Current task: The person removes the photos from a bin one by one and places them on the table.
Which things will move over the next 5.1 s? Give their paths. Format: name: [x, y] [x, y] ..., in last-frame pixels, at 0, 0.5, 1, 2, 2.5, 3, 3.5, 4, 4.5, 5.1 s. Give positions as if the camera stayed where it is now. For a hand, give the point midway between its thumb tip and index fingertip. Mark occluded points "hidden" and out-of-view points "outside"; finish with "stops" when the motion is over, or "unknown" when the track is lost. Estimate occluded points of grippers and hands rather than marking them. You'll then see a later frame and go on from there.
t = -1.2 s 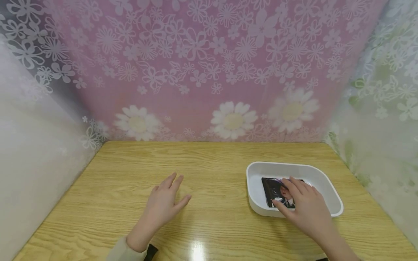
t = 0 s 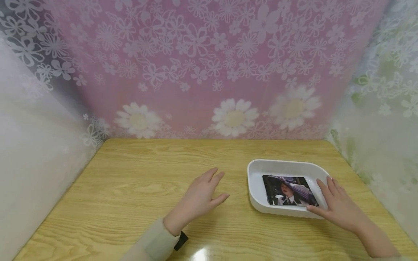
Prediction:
photo of a woman in a purple hat: [289, 191] [289, 191] [289, 191] [291, 189] [294, 192] [293, 190] [295, 191] [296, 191] [293, 191] [291, 182]
left hand: [231, 183] [261, 168] [285, 163] [285, 184] [284, 185] [288, 178] [287, 178] [287, 176] [286, 179] [281, 169]

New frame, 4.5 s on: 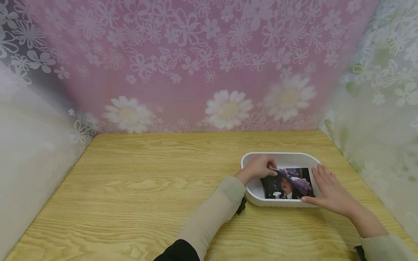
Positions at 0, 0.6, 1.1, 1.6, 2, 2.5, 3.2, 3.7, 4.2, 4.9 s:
photo of a woman in a purple hat: [287, 184] [286, 174] [276, 153] [231, 148] [216, 157] [214, 163] [214, 168] stops
left hand: [280, 172] [276, 162] [260, 150] [222, 154] [210, 164] [206, 172] [206, 178] [231, 157] [265, 154] [284, 165]

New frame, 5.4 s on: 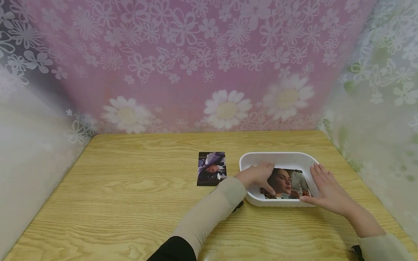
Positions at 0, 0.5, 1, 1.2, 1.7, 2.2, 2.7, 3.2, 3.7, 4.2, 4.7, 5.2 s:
close-up photo of a woman's face: [284, 183] [283, 184] [283, 186] [284, 185] [284, 183] [281, 179] [277, 158] [247, 144] [198, 151] [177, 160] [176, 165] [175, 169]
left hand: [279, 177] [275, 182] [273, 185] [276, 181] [278, 173] [277, 165] [266, 151] [231, 144] [187, 152] [169, 163] [166, 172] [167, 177]

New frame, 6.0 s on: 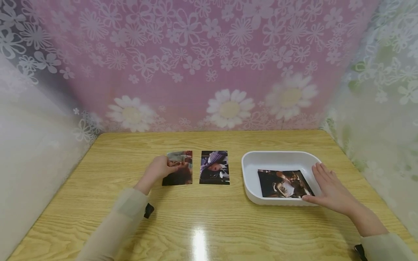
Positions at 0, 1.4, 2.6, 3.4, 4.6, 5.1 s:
left hand: [178, 170] [285, 162] [276, 183] [276, 178] [278, 171] [278, 169]

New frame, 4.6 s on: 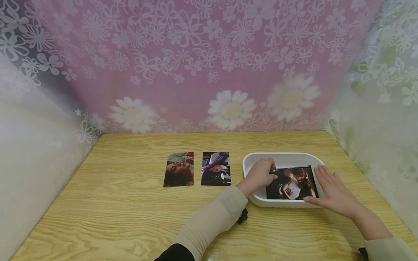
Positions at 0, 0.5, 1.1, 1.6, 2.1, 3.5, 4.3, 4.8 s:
photo of a dancing couple: [290, 184] [290, 182] [289, 181] [286, 165] [258, 147] [139, 164] [139, 169] [139, 169]
left hand: [280, 172] [280, 170] [280, 166] [274, 158] [242, 153] [131, 174] [131, 182] [146, 168]

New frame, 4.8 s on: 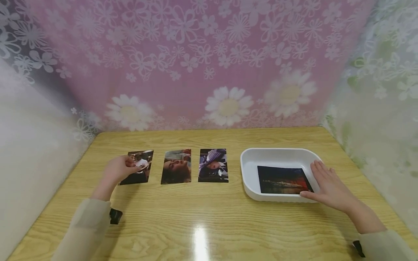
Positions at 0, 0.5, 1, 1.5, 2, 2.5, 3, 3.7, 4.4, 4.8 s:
left hand: [143, 166] [182, 156] [222, 152] [262, 156] [278, 162] [276, 178] [271, 183] [274, 180] [274, 171] [274, 164]

